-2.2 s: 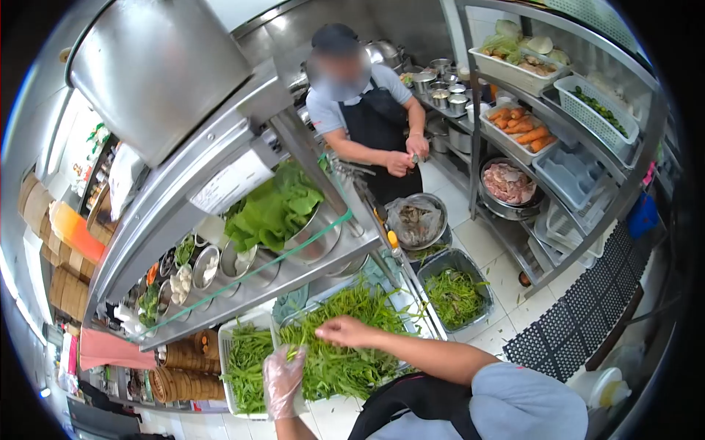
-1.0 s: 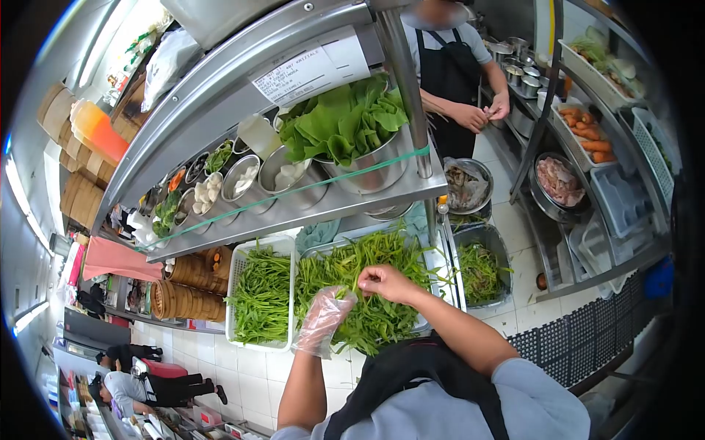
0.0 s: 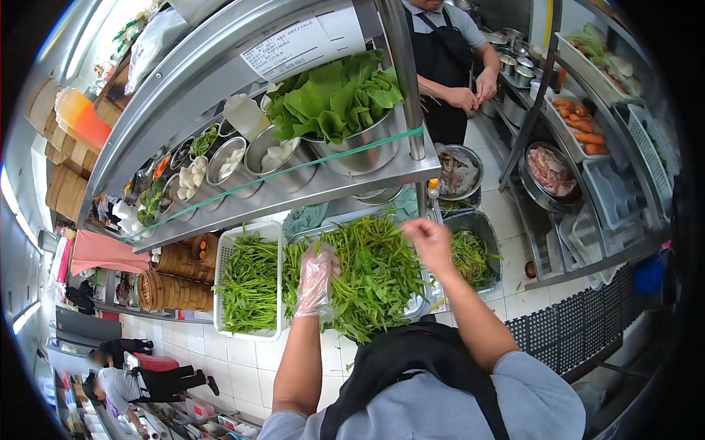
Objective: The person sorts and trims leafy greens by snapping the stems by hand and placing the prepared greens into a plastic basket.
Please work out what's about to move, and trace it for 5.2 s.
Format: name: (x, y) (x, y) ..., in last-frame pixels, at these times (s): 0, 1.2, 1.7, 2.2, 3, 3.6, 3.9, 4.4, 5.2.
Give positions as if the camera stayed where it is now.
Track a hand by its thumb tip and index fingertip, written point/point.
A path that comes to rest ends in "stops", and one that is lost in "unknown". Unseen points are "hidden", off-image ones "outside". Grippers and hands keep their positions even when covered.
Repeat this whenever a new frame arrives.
bunch of green stems: (319, 251) (336, 274) (301, 251) (350, 255) (346, 267) (337, 270) (282, 248) (333, 267) (338, 263)
green stalk with yellow leaf: hidden (377, 213) (370, 215) (368, 228) (369, 249) hidden hidden hidden hidden
left hand: (328, 252)/(333, 251) (349, 279)/(349, 269) (319, 253)/(315, 251) (363, 255)/(352, 253) (360, 269)/(349, 267) (329, 244)/(334, 250) (300, 246)/(303, 249) (344, 267)/(332, 264) (358, 267)/(350, 276)
right hand: (407, 228)/(403, 228) (374, 215)/(376, 216) (372, 209)/(363, 210) (369, 231)/(360, 231) (383, 229)/(378, 228) (379, 243)/(374, 243) (454, 221)/(455, 215) (382, 244)/(381, 238) (355, 254)/(352, 259)

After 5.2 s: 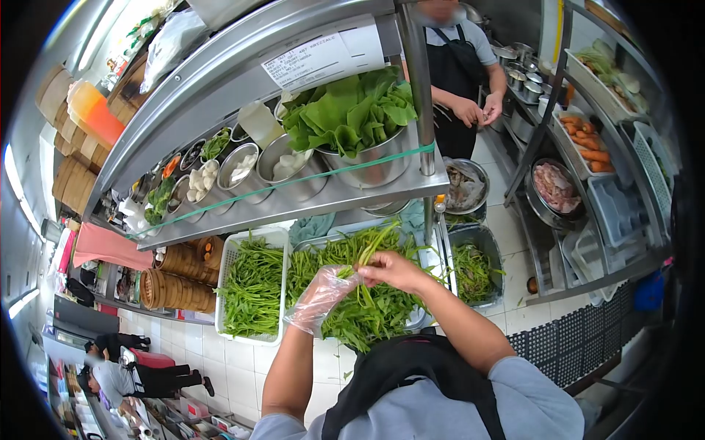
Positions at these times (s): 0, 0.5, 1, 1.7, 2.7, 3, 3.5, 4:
bunch of green stems: (345, 273) (345, 276) (350, 283) (349, 282) (341, 284) (352, 286) (312, 287) (356, 279)
leafy green stalk: (372, 246) (374, 251) (380, 263) (380, 267) hidden hidden hidden hidden
leafy green stalk: hidden hidden hidden hidden hidden hidden (376, 256) (367, 272)
left hand: (364, 278)/(356, 287) (351, 280)/(342, 273) (353, 290)/(343, 276) (363, 288)/(355, 284) (349, 283)/(336, 276) (355, 292)/(342, 279) (332, 292)/(320, 282) (371, 285)/(363, 280)
right hand: (361, 265)/(358, 269) (388, 254)/(383, 258) (379, 266)/(372, 268) (393, 245)/(400, 259) (426, 255)/(430, 244) (367, 255)/(375, 257) (374, 240)/(367, 244) (369, 263)/(365, 265)

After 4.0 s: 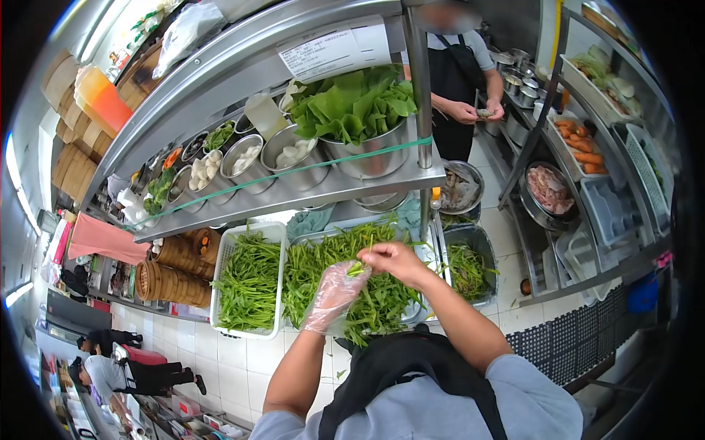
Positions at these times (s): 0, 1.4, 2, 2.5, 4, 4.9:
bunch of green stems: (355, 268) (360, 273) (376, 271) (320, 266) (346, 268) (335, 278)
leafy green stalk: (365, 262) (375, 267) (399, 270) hidden hidden hidden
long leafy green stalk: hidden hidden hidden hidden (365, 267) (352, 287)
left hand: (369, 274)/(361, 269) (369, 280)/(358, 267) (372, 275)/(373, 262) (328, 268)/(316, 265) (363, 275)/(354, 278) (349, 282)/(348, 286)
right hand: (367, 252)/(363, 256) (380, 255)/(378, 264) (393, 252)/(394, 257) (463, 251)/(471, 237) (365, 266)/(368, 270) (370, 261)/(359, 247)

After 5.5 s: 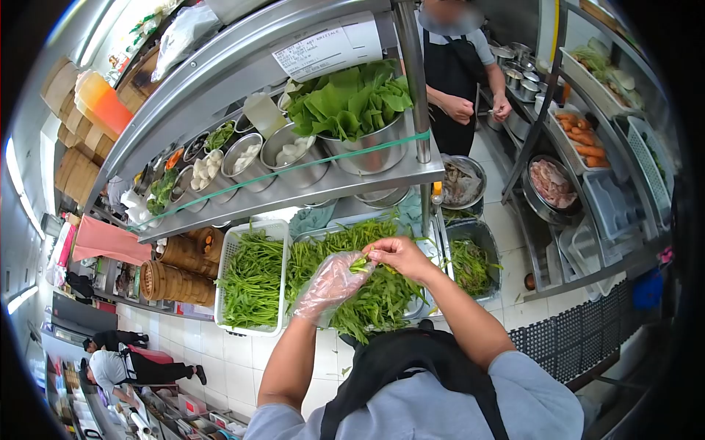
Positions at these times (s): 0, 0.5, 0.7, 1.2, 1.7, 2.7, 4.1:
bunch of green stems: (358, 264) (357, 253) (324, 233) (314, 242) (320, 259) (275, 257) (349, 261)
leafy green stalk: hidden hidden hidden hidden hidden (350, 232) (357, 248)
left hand: (372, 265)/(365, 264) (365, 258)/(360, 261) (339, 237)/(341, 239) (330, 241)/(320, 240) (338, 260)/(337, 259) (288, 250)/(291, 255) (355, 267)/(341, 255)
right hand: (370, 254)/(363, 252) (374, 257)/(369, 254) (395, 243)/(391, 239) (415, 252)/(414, 247) (382, 262)/(383, 259) (350, 225)/(347, 226) (358, 240)/(357, 241)

